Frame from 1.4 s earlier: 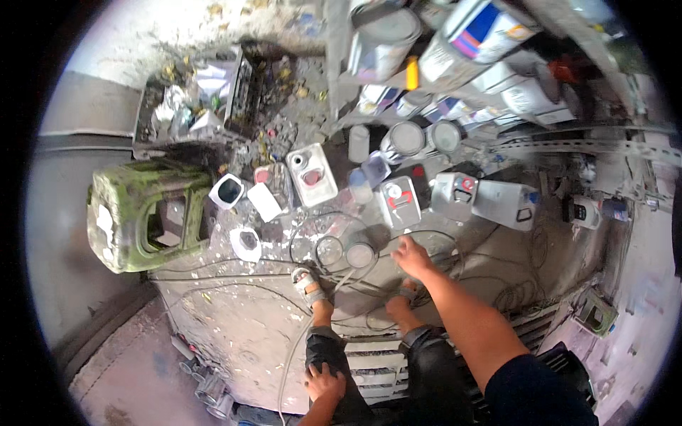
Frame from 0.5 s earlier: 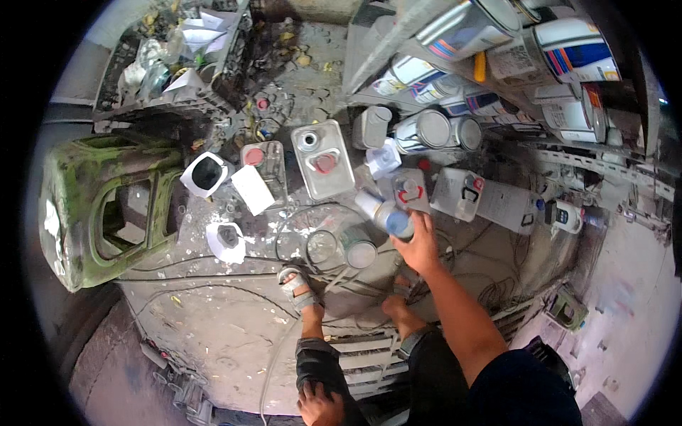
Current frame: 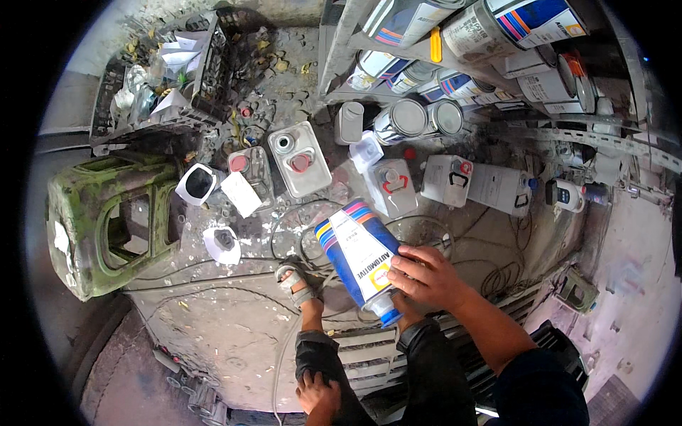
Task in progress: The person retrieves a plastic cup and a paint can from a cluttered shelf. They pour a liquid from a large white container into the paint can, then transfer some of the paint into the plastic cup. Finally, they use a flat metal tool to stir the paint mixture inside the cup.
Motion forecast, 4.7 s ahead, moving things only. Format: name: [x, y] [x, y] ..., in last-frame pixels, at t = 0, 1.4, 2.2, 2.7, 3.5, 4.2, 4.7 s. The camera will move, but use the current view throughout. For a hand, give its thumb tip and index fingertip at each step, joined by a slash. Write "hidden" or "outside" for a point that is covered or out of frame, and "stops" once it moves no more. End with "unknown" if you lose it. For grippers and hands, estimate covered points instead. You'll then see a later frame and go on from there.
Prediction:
blue and white automotive tin with blue cap: [360, 259] [350, 174] [354, 167] [357, 175] stops
left hand: [332, 382]/[319, 374] [334, 385]/[323, 375] [333, 385]/[321, 376] [339, 379]/[324, 371] [310, 360]/[299, 350] [434, 360]/[404, 347] [418, 340]/[408, 335]
right hand: [401, 283]/[390, 276] [354, 189]/[373, 168] [350, 185]/[371, 172] [382, 289]/[387, 289] [446, 366]/[446, 357] [531, 307]/[522, 315] [557, 308]/[558, 304]

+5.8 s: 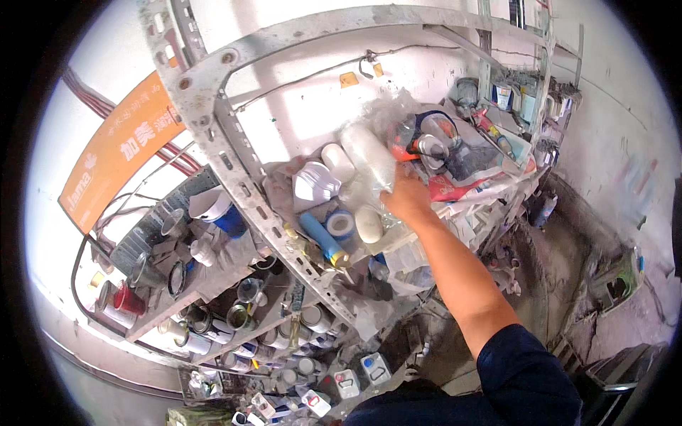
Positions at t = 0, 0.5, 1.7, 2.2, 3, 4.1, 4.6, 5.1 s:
plastic sleeve of stacked clear cups: [373, 160] [392, 201] [303, 388] [307, 394] [325, 405] [298, 407] [295, 408] [281, 396]
left hand: [336, 419]/[334, 415] [343, 391]/[338, 383] [309, 410]/[301, 367] [305, 397]/[287, 378] [314, 393]/[312, 389] [267, 394]/[278, 395] [260, 411]/[247, 382] [284, 408]/[265, 372]
right hand: [384, 195]/[402, 163] [422, 292]/[453, 255] [322, 362]/[318, 350] [305, 385]/[309, 377] [327, 390]/[335, 382] [333, 409]/[314, 406] [334, 418]/[327, 411] [298, 396]/[282, 383]

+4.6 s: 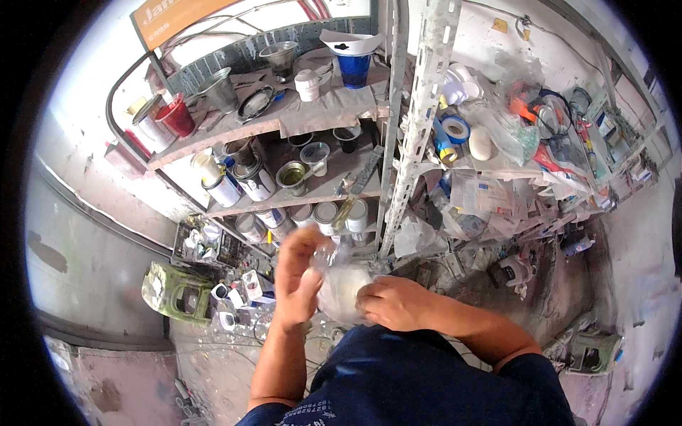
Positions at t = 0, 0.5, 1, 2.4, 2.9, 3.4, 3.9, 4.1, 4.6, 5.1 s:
plastic sleeve of stacked clear cups: [341, 288] [328, 269] [298, 271] [340, 305] [343, 306] [345, 307] [350, 307] [349, 304] [373, 273] [478, 159]
clear plastic cup: hidden hidden hidden hidden hidden hidden hidden hidden [482, 228] [559, 279]
clear plastic cup: hidden hidden hidden hidden hidden hidden hidden hidden [472, 237] [552, 280]
left hand: [318, 273]/[307, 234] [327, 284]/[312, 237] [276, 266]/[290, 231] [341, 294]/[354, 261] [346, 294]/[358, 266] [350, 295]/[362, 266] [359, 295]/[368, 264] [356, 294]/[365, 263] [374, 272]/[379, 237] [495, 101]/[487, 108]
right hand: [369, 316]/[364, 305] [355, 273]/[349, 249] [369, 305]/[360, 284] [371, 295]/[375, 282] [375, 301]/[375, 286] [378, 301]/[378, 287] [382, 302]/[383, 286] [387, 297]/[386, 280] [508, 239]/[508, 226] [575, 289]/[571, 287]

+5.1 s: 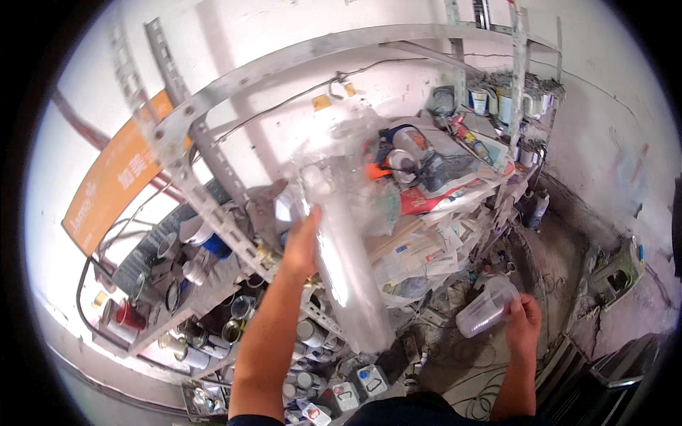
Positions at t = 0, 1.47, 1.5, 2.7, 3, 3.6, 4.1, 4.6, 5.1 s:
plastic sleeve of stacked clear cups: [343, 261] [342, 212] stops
clear plastic cup: [490, 306] [342, 409] [340, 411] outside outside [312, 425] outside outside outside
clear plastic cup: [483, 312] [342, 413] [340, 414] outside outside outside outside outside [282, 365]
left hand: [318, 208]/[327, 209] [361, 416]/[322, 400] [357, 420]/[319, 403] outside outside/[282, 422] outside/[293, 407] outside/[290, 412] outside/[292, 415] [294, 372]/[269, 364]
right hand: [515, 302]/[511, 302] [347, 401]/[346, 400] [342, 399]/[342, 397] outside outside [317, 420]/[322, 416] [314, 424]/[322, 420] [318, 424]/[326, 419] outside

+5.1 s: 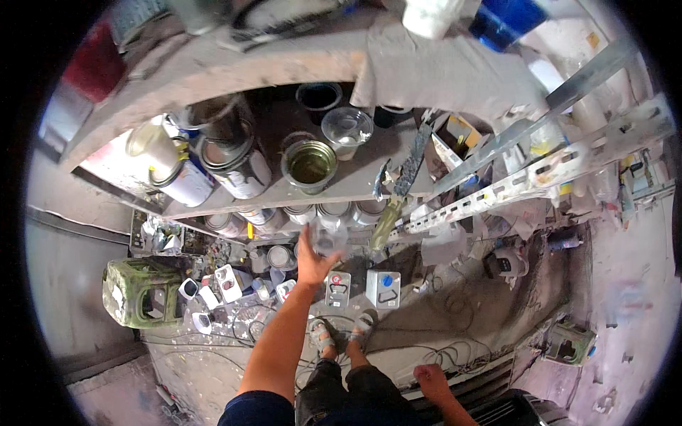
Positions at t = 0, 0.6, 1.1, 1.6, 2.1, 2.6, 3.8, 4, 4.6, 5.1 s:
clear plastic cup: [418, 377] [415, 386] [396, 357] [293, 332] [256, 370] [254, 370] [276, 364] [275, 363] [277, 361] [281, 364]
clear plastic cup: [328, 236] [328, 209] hidden hidden hidden hidden hidden hidden hidden hidden
plastic cup of olive-gold paint: [310, 166] [310, 166] [310, 166] [310, 166] [307, 168] [310, 165] outside outside outside outside
left hand: [341, 255]/[305, 227] [346, 209]/[325, 197] [357, 311]/[336, 275] [312, 350]/[283, 322] [278, 380]/[247, 361] [278, 382]/[245, 361] [299, 384]/[245, 343] [296, 383]/[243, 343] [291, 385]/[248, 346] [296, 388]/[252, 349]
right hand: [416, 373]/[416, 372] [413, 389]/[414, 386] [399, 369]/[398, 362] [314, 343]/[310, 318] [295, 187]/[334, 164] [300, 179]/[333, 155] [323, 408]/[290, 352] [318, 416]/[283, 358] [320, 414]/[272, 375] [323, 424]/[272, 390]

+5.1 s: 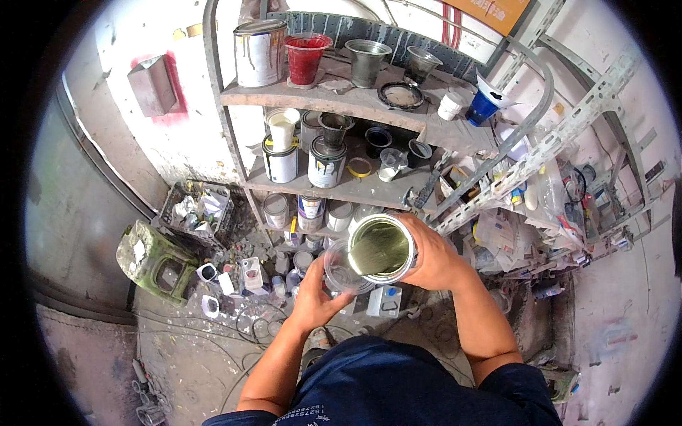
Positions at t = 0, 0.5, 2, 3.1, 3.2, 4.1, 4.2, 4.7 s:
clear plastic cup: [350, 267] [349, 270] [358, 274] [359, 276] [352, 276] [336, 238] [337, 229] [363, 179]
plastic cup of olive-gold paint: [383, 248] [382, 250] [392, 252] [394, 254] [394, 259] [425, 264] [433, 264] [473, 280]
left hand: [351, 293]/[333, 253] [351, 296]/[333, 254] [352, 301]/[340, 259] [346, 302]/[343, 265] [342, 299]/[344, 265] [342, 259]/[327, 224] [350, 250]/[332, 217] [371, 194]/[358, 177]
right hand: [389, 275]/[387, 217] [389, 278]/[387, 217] [399, 277]/[398, 221] [397, 287]/[391, 233] [399, 292]/[388, 237] [417, 301]/[411, 247] [421, 298]/[423, 248] [449, 302]/[467, 274]

